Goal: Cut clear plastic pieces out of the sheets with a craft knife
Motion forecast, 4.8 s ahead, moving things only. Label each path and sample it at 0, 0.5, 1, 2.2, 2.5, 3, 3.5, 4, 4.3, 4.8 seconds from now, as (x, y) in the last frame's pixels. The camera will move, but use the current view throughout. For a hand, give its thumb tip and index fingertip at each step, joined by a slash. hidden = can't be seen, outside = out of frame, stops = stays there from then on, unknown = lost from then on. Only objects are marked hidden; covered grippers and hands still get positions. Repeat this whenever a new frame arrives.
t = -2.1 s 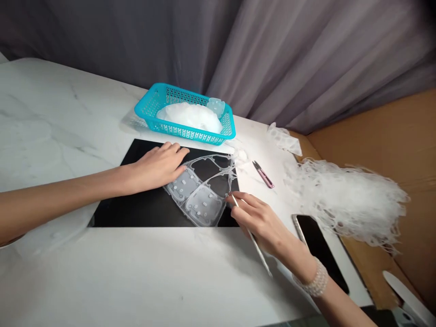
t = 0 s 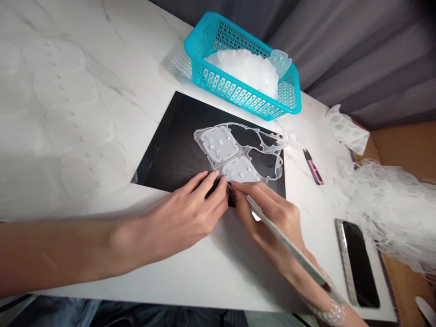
white craft knife: (287, 243) (272, 260) (263, 254) outside (327, 231) (320, 242) (386, 254) (435, 315) (415, 290) (329, 293)
clear plastic sheet remnant: (241, 152) (241, 150) (242, 149) (268, 158) stops
clear studded plastic piece: (240, 171) (240, 171) (239, 168) (229, 187) (227, 190) (228, 190) (232, 195) (227, 209) (227, 213) (231, 181)
left hand: (211, 209)/(225, 193) (209, 209)/(222, 197) (221, 211)/(226, 191) (254, 184)/(254, 183) (258, 197)/(250, 193) (256, 204)/(250, 208) (275, 200)/(274, 195) (258, 201)/(261, 193) (258, 206)/(265, 202) (215, 145)/(249, 165)
right hand: (239, 193)/(228, 190) (242, 202)/(230, 192) (237, 197)/(224, 182) (324, 222)/(285, 216) (263, 192)/(294, 196) (261, 204)/(285, 211) (306, 182)/(349, 215) (282, 212)/(341, 252) (281, 214)/(334, 243) (253, 225)/(298, 277)

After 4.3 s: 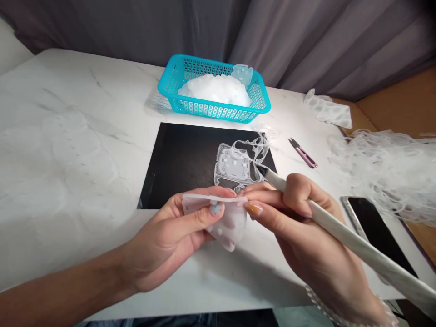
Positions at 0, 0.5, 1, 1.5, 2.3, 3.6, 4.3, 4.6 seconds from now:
white craft knife: (347, 238) (297, 260) (358, 222) (279, 254) (366, 213) (239, 189) (234, 198) (229, 199)
clear plastic sheet remnant: (248, 159) (248, 159) (248, 159) (248, 159) (248, 159) (230, 148) (226, 149) (226, 148)
clear studded plastic piece: (218, 216) (218, 189) (223, 194) (216, 185) hidden hidden hidden hidden
left hand: (226, 203)/(231, 198) (191, 163)/(228, 170) (188, 167)/(230, 169) (186, 164)/(224, 169) (218, 124)/(225, 100) (195, 192)/(202, 174) (192, 192)/(202, 179) (187, 190)/(200, 181)
right hand: (248, 205)/(299, 219) (234, 220)/(275, 254) (267, 172)/(297, 191) (230, 207)/(258, 233) (342, 165)/(290, 167) (205, 174)/(201, 178) (206, 178)/(202, 183) (202, 175)/(196, 174)

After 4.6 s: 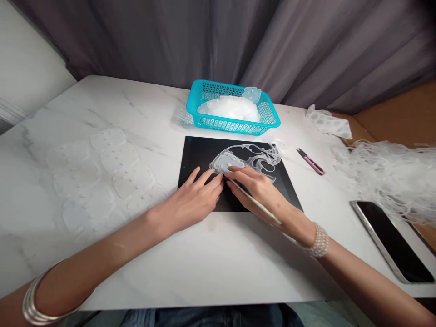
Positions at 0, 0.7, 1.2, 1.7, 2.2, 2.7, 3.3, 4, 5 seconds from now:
white craft knife: (255, 202) (245, 201) (373, 145) (329, 190) (292, 192) (299, 184) (372, 214) (353, 202) (329, 183)
clear plastic sheet remnant: (251, 158) (257, 158) (261, 166) (276, 159) stops
clear studded plastic piece: (228, 163) (231, 158) (306, 137) (263, 159) (234, 180) (253, 179) (261, 180) (282, 157) (255, 173)
left hand: (215, 194)/(223, 187) (217, 193)/(225, 178) (215, 195)/(226, 176) (230, 139)/(252, 166) (247, 178)/(245, 176) (259, 178)/(260, 169) (260, 183)/(268, 180) (219, 154)/(236, 154) (221, 156)/(240, 157)
right hand: (230, 181)/(222, 180) (227, 177)/(219, 172) (325, 135)/(324, 134) (282, 163)/(258, 147) (254, 181)/(277, 178) (269, 162)/(290, 174) (281, 182)/(330, 195) (286, 165)/(319, 182) (276, 167)/(296, 175)

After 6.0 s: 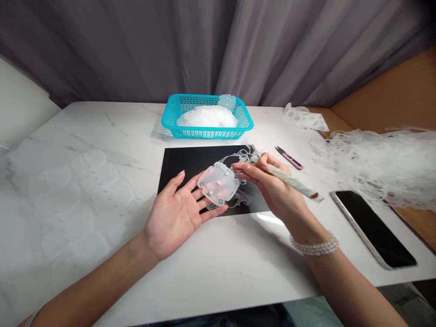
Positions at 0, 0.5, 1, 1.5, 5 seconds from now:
white craft knife: (286, 178) (280, 185) (284, 187) (290, 181) (300, 133)
left hand: (190, 170)/(214, 167) (216, 193)/(219, 174) (209, 186)/(216, 184) (207, 187)/(214, 182) unknown
right hand: (245, 163)/(265, 171) (232, 175)/(257, 177) (234, 175)/(261, 178) (249, 159)/(262, 177) (248, 92)/(280, 111)

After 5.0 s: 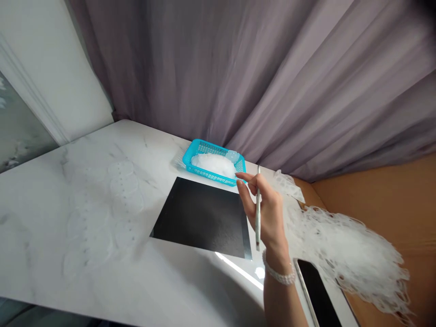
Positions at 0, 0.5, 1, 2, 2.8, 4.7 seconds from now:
white craft knife: (258, 211) (247, 206) (180, 229) (258, 212) (246, 217) (282, 229)
clear plastic sheet of eight pieces: (109, 218) (103, 208) (124, 201) (207, 222) (197, 225) (201, 226)
clear studded plastic piece: hidden hidden hidden (235, 204) (235, 204) (244, 200)
right hand: (241, 181)/(253, 196) (226, 188)/(240, 199) (156, 218)/(175, 222) (245, 197)/(253, 205) (232, 205)/(228, 206) (252, 202)/(247, 198)

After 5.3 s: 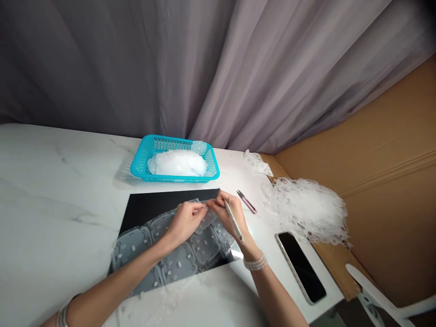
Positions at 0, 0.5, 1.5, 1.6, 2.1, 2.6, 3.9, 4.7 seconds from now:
white craft knife: (232, 216) (231, 215) (250, 200) (254, 199) (276, 203) (289, 215) (328, 202) (248, 260)
clear studded plastic piece: (206, 214) (206, 212) (198, 197) (198, 197) (199, 198) (214, 182) (171, 136) hidden
left hand: (210, 209)/(208, 218) (209, 205)/(212, 212) (202, 183)/(202, 180) (202, 182)/(202, 177) (196, 180)/(200, 172) (172, 171)/(188, 164) (184, 148)/(182, 129) (212, 260)/(219, 241)
right hand: (210, 202)/(225, 206) (211, 201)/(225, 203) (221, 188)/(235, 194) (219, 191)/(236, 194) (227, 190)/(248, 192) (232, 184)/(256, 196) (309, 160)/(282, 166) (224, 239)/(218, 237)

